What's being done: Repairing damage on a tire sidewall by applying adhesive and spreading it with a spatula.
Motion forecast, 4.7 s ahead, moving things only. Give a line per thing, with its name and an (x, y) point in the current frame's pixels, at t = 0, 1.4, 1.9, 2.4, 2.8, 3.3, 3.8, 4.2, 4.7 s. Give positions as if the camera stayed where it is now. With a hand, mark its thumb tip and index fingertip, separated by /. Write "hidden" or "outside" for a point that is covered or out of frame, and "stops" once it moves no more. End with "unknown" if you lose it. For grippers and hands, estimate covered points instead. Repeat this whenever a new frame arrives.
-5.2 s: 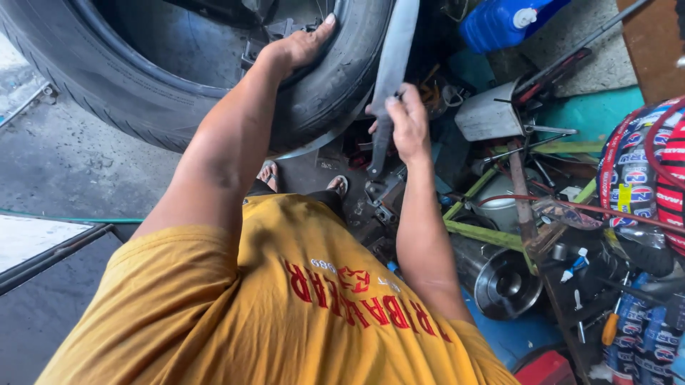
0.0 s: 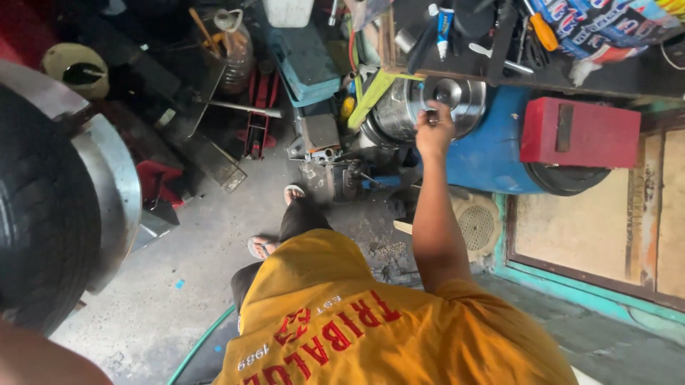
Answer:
long gray abrasive tool with dark handle: (432, 115) (280, 90) (62, 136) (43, 135) outside (29, 130) (37, 136) outside (30, 135)
right hand: (423, 110)/(428, 103) (288, 113)/(292, 87) (62, 159)/(71, 128) (42, 167)/(47, 132) (4, 148)/(8, 110) (33, 173)/(35, 129) (39, 166)/(41, 129) (7, 150)/(8, 113) (35, 170)/(44, 127)

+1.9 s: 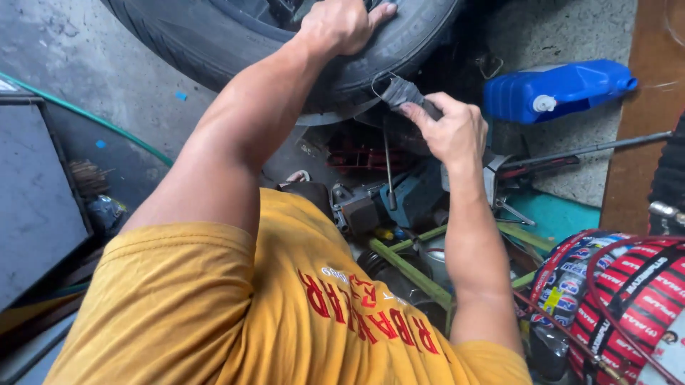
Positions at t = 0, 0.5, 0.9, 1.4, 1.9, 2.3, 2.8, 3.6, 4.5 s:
long gray abrasive tool with dark handle: (420, 103) (418, 86) (441, 68) (426, 83) (419, 85) (438, 67) (420, 81) (452, 55) (419, 75)
left hand: (395, 6)/(357, 20) (393, 1)/(364, 5) (397, 2)/(356, 16) (398, 1)/(358, 21) outside/(362, 20) outside/(360, 24) outside/(358, 29) outside/(360, 22) outside/(359, 30)
right hand: (404, 106)/(422, 103) (395, 88)/(414, 80) (417, 72)/(438, 65) (394, 87)/(419, 76) (397, 89)/(420, 80) (414, 73)/(435, 63) (394, 86)/(421, 83) (425, 53)/(450, 65) (388, 74)/(415, 63)

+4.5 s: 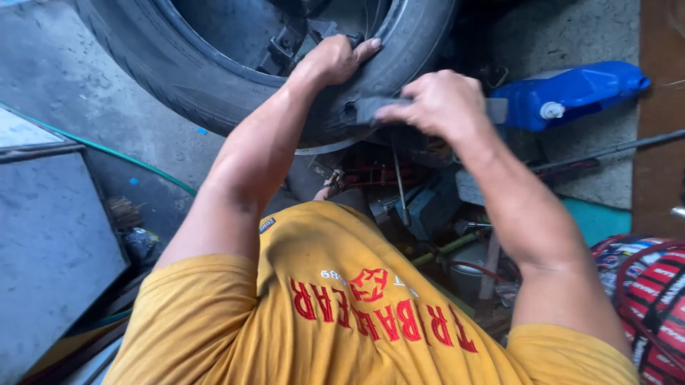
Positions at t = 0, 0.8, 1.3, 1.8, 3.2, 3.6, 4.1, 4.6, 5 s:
long gray abrasive tool with dark handle: (405, 110) (457, 114) (377, 279) outside hidden hidden hidden hidden hidden
blue adhesive tube: hidden hidden (516, 359) (516, 359) (516, 359) (521, 358) (528, 309) (300, 89) (299, 28)
small white spatula: hidden hidden outside outside outside (511, 367) (517, 343) (355, 133) (419, 107)
right hand: (373, 113)/(401, 97) (437, 114)/(465, 112) (366, 280)/(377, 280) outside outside (499, 352)/(492, 359) (496, 322)/(502, 329) (327, 132)/(348, 116) (416, 101)/(405, 94)

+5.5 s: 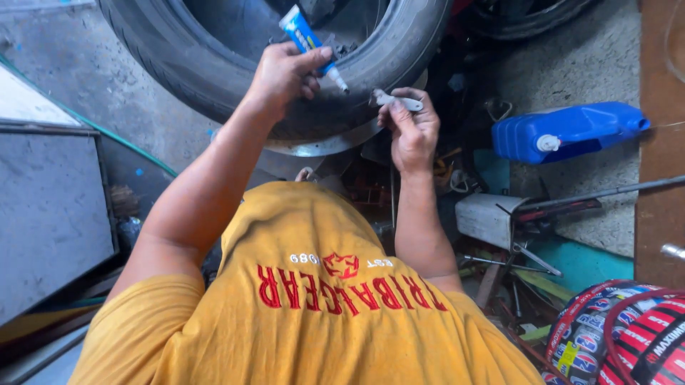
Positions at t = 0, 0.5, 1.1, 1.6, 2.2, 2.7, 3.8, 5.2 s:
blue adhesive tube: (311, 47) (314, 48) (320, 51) (323, 54) (324, 51) (324, 53) (268, 43) (283, 57)
small white spatula: (397, 102) (388, 107) (381, 100) (377, 93) (375, 82) (373, 82) (373, 122) (363, 126)
left hand: (331, 50)/(319, 60) (332, 52)/(324, 64) (338, 58)/(329, 66) (338, 60)/(329, 66) (338, 57)/(330, 64) (338, 58)/(330, 65) (260, 30)/(254, 30) (277, 44)/(265, 45)
right hand: (395, 102)/(396, 94) (392, 110)/(386, 102) (381, 104)/(377, 93) (375, 94)/(372, 87) (375, 85)/(369, 77) (371, 84)/(364, 77) (371, 129)/(370, 121) (359, 131)/(358, 124)

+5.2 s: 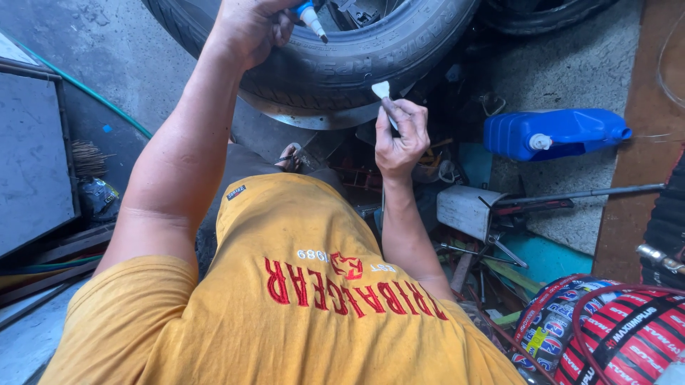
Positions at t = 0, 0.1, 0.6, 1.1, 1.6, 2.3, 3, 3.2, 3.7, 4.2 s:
blue adhesive tube: (307, 14) (307, 13) (306, 12) (304, 14) (304, 14) (304, 11) (328, 12) stops
small white spatula: (386, 102) (385, 93) (376, 107) (412, 98) (387, 80) (386, 59) (377, 91) (391, 93) (384, 100) (379, 86)
left hand: outside outside outside outside outside outside (345, 14)/(337, 29) (353, 20)/(347, 24) (349, 18)/(346, 28) (348, 14)/(345, 19)
right hand: (383, 107)/(385, 99) (383, 97)/(385, 89) (374, 110)/(373, 105) (411, 100)/(416, 91) (395, 81)/(390, 77) (390, 49)/(396, 52) (384, 93)/(383, 89) (393, 95)/(397, 89) (380, 95)/(388, 106) (374, 82)/(382, 96)

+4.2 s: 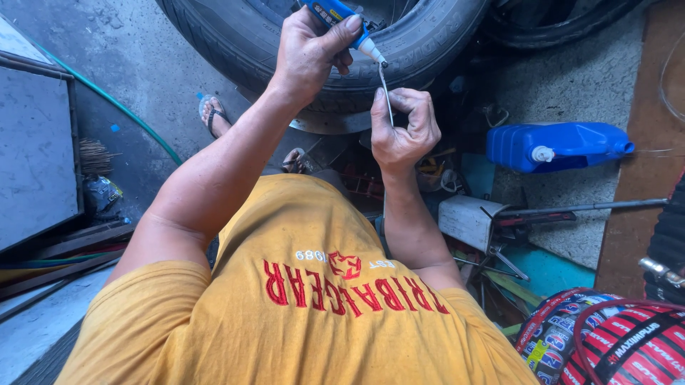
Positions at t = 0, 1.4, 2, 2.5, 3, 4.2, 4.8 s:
blue adhesive tube: (342, 21) hidden (302, 18) (298, 18) (296, 15) (294, 13) (291, 11)
small white spatula: (385, 93) (403, 94) (406, 90) (399, 87) (399, 84) (417, 82) (421, 86)
right hand: (381, 89)/(388, 103) (399, 96)/(402, 100) (399, 93)/(407, 98) (393, 89)/(403, 92) (393, 85)/(404, 89) (418, 83)/(416, 86) (430, 83)/(425, 96)

